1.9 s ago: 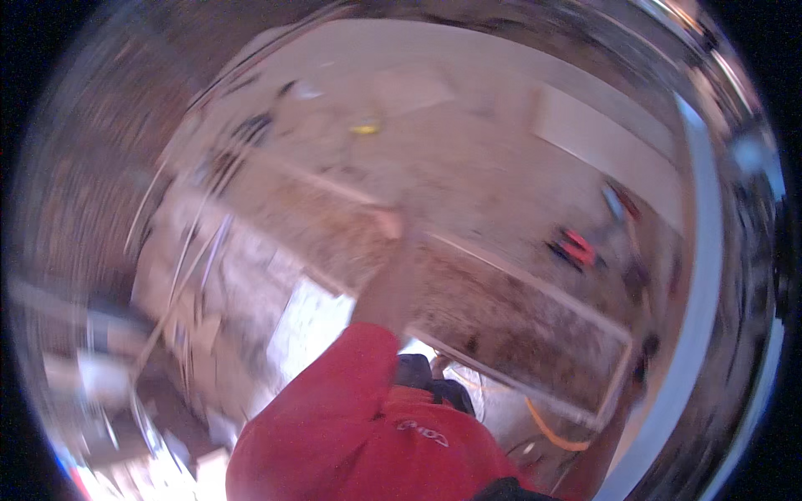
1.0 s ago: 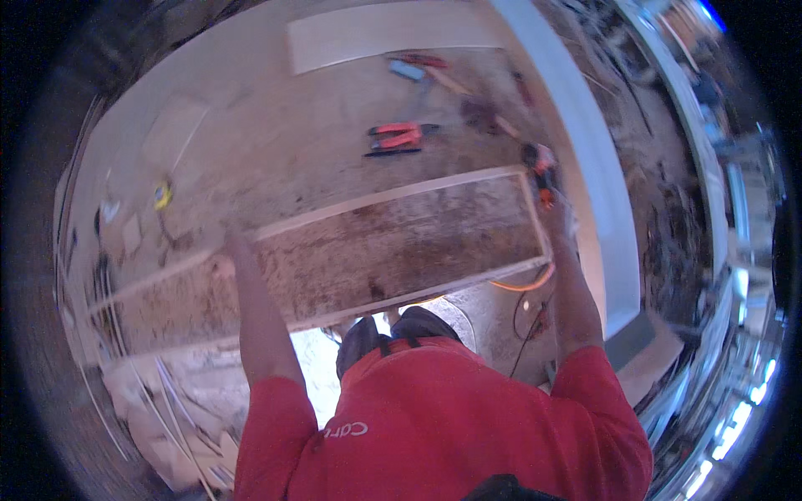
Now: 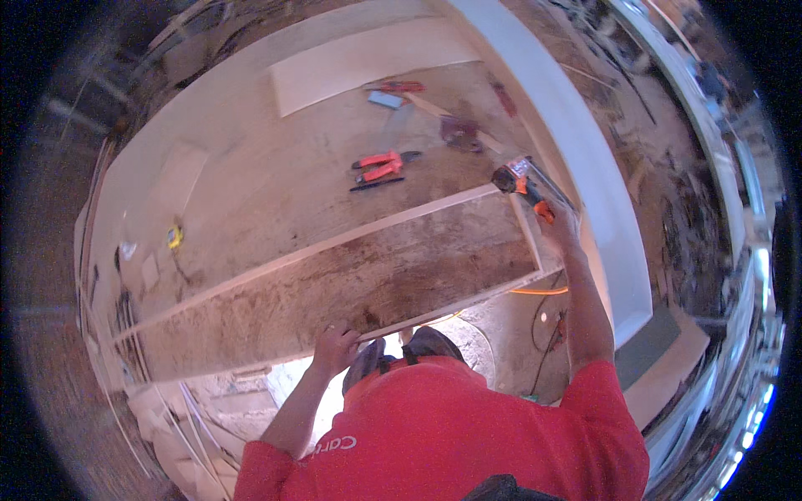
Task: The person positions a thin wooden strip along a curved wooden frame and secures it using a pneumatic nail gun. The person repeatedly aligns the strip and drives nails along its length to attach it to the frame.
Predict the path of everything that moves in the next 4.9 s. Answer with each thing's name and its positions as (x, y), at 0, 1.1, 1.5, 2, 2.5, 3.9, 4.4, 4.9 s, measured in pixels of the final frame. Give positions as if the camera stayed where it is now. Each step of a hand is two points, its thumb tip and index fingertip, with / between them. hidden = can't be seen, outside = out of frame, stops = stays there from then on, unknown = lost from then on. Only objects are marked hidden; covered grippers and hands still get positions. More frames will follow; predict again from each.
long rectangular wooden frame: (294, 257) (192, 273) (192, 273) (192, 273) (201, 276) (180, 299) (176, 298) (185, 296)
hand saw with white handle: (122, 364) (122, 364) (122, 364) (122, 364) (122, 364) (116, 357) (106, 365) (108, 366)
left hand: (358, 344)/(360, 333) (327, 447)/(327, 447) (312, 456)/(317, 457) (250, 453)/(255, 455) (139, 389)/(140, 390) (127, 368)/(125, 368) (121, 367)/(115, 365) (165, 382)/(159, 372)
right hand: (539, 215)/(542, 204) (320, 306)/(322, 290) (217, 333)/(215, 322) (150, 374)/(147, 362) (166, 375)/(168, 371) (162, 375)/(163, 371) (171, 381)/(165, 370) (199, 367)/(198, 354)

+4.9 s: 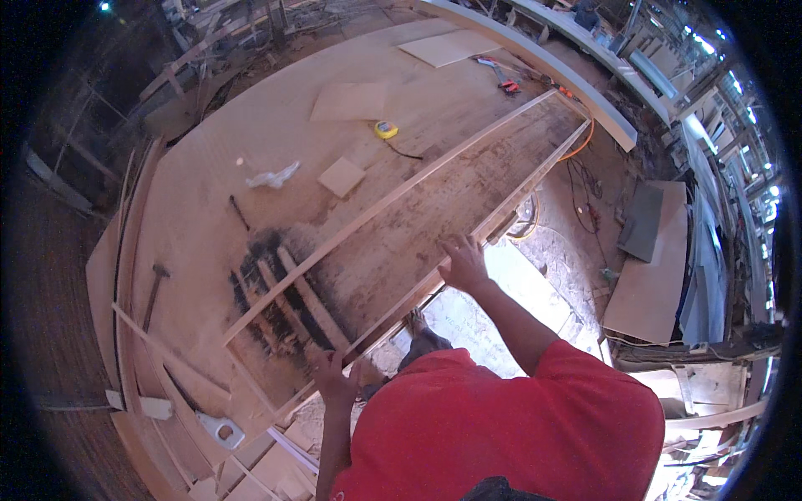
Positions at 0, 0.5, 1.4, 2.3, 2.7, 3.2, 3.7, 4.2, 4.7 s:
long rectangular wooden frame: (407, 185) (394, 205) (374, 201) stops
small white plastic bag: (273, 177) (273, 177) (254, 170) (307, 356) (330, 331) (364, 300) (406, 279) (392, 318) (349, 337)
left hand: (357, 366)/(343, 355) (351, 374)/(340, 369) (488, 459)/(479, 474) (319, 355)/(321, 337) (344, 336)/(346, 317) (374, 320)/(384, 321) (400, 314)/(412, 314) (326, 416)/(329, 409) (355, 455)/(357, 456)
right hand: (441, 267)/(441, 244) (460, 260)/(454, 251) (262, 180)/(260, 167) (354, 358)/(333, 347) (377, 350)/(374, 344) (412, 314)/(403, 291) (405, 290)/(390, 287) (384, 292)/(378, 298) (332, 326)/(320, 324)

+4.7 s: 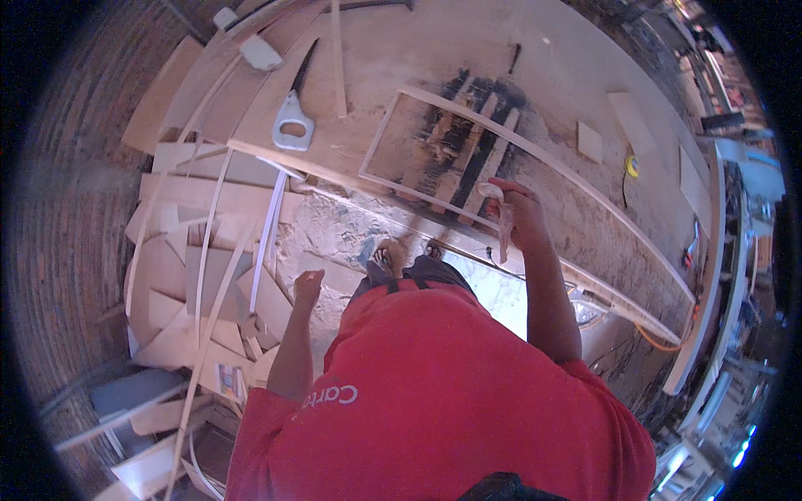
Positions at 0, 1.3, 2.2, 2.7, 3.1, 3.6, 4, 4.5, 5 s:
small white plastic bag: (501, 213) (443, 179) (386, 159) (398, 165) (390, 163) (396, 167) (418, 180) (448, 203) (477, 221)
left hand: (324, 271)/(322, 273) (349, 314)/(348, 317) (344, 317)/(344, 319) (340, 313)/(341, 316) (339, 308)/(338, 312) (344, 312)/(343, 315) (340, 305)/(338, 305) (332, 292)/(331, 295) (330, 282)/(328, 285)
right hand: (500, 192)/(490, 179) (417, 165)/(416, 159) (383, 163)/(378, 156) (396, 168)/(390, 163) (386, 167)/(384, 161) (394, 170)/(388, 166) (416, 181)/(412, 176) (448, 202)/(444, 197) (479, 220)/(475, 213)

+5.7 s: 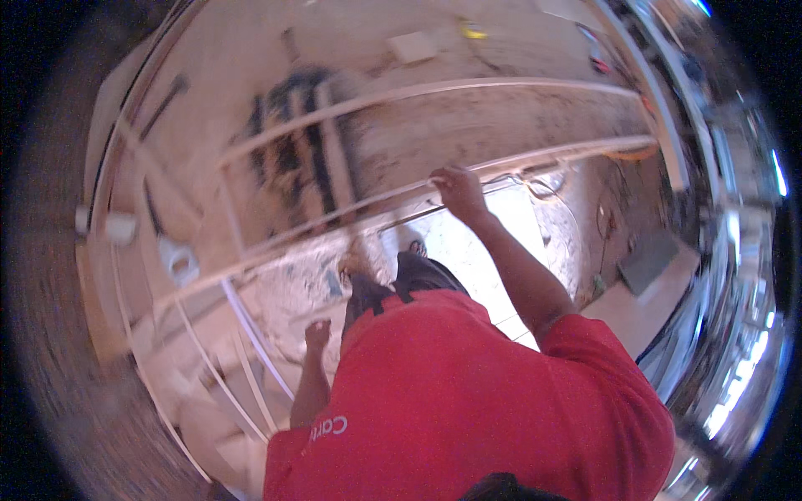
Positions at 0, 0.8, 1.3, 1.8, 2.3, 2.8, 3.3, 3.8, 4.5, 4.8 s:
small white plastic bag: (437, 183) (609, 249) (638, 218) (654, 166) (650, 143) (648, 140) (650, 144) (647, 147) stops
left hand: (331, 320)/(327, 321) (533, 215)/(523, 209) (581, 130)/(559, 118) (540, 133)/(514, 114) (557, 141)/(525, 111) (554, 142)/(525, 115) (556, 141)/(525, 118) (551, 141)/(522, 117) (560, 148)/(526, 116) (559, 161)/(524, 119)
right hand: (438, 183)/(436, 178) (615, 228)/(613, 228) (641, 207)/(638, 209) (653, 155)/(654, 155) (648, 141)/(647, 139) (648, 139)/(646, 137) (649, 142)/(648, 142) (645, 144)/(645, 143) stops

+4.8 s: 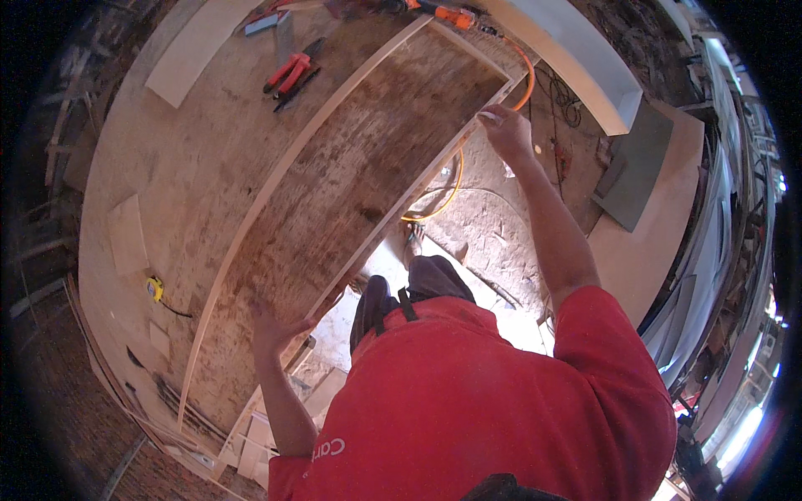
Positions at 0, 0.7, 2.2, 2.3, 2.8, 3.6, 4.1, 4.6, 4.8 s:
small white plastic bag: (489, 119) (448, 158) (397, 219) (394, 222) (366, 249) (346, 271) (327, 290) (299, 336) (338, 325)
left hand: (312, 324)/(258, 296) (313, 318)/(257, 296) (290, 341)/(273, 331) (298, 348)/(281, 338) (310, 354)/(290, 340) (332, 384)/(319, 381) (347, 397)/(339, 395) (322, 394)/(316, 391) (323, 398)/(318, 396)
right hand: (480, 117)/(483, 111) (441, 159)/(444, 154) (390, 221)/(391, 214) (388, 223)/(389, 215) (359, 255)/(363, 246) (340, 274)/(341, 265) (322, 294)/(324, 286) (299, 337)/(298, 330) (317, 316)/(318, 304)

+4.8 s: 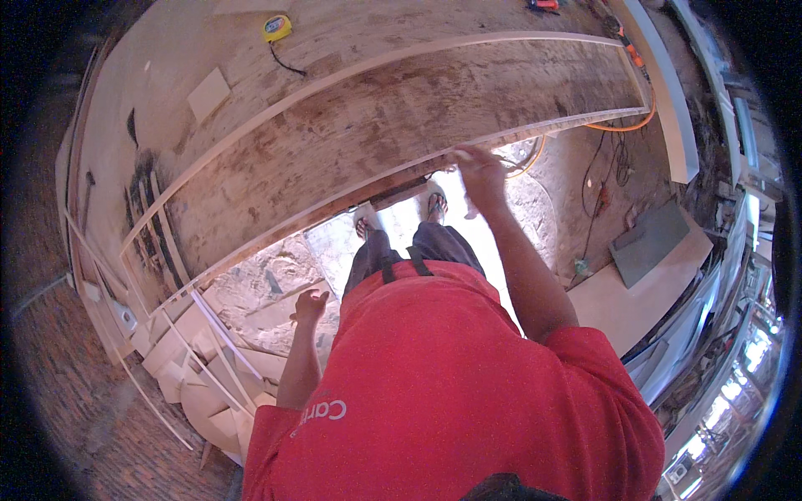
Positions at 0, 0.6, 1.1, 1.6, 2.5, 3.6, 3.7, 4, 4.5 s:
small white plastic bag: (466, 182) (506, 137) (512, 169) (498, 162) (406, 169) (240, 216) (232, 220) (201, 247) (195, 249)
left hand: (328, 292)/(317, 290) (322, 292)/(311, 289) (324, 294)/(314, 292) (326, 292)/(314, 289) (329, 297)/(320, 295) (436, 317)/(435, 321) (442, 317)/(441, 321) (448, 308)/(448, 308) (431, 315)/(433, 316)
right hand: (453, 160)/(457, 151) (497, 135)/(500, 132) (502, 136)/(502, 134) (486, 139)/(487, 138) (396, 177)/(399, 166) (248, 227)/(241, 222) (237, 233)/(231, 228) (210, 257)/(206, 254) (203, 257)/(200, 255)

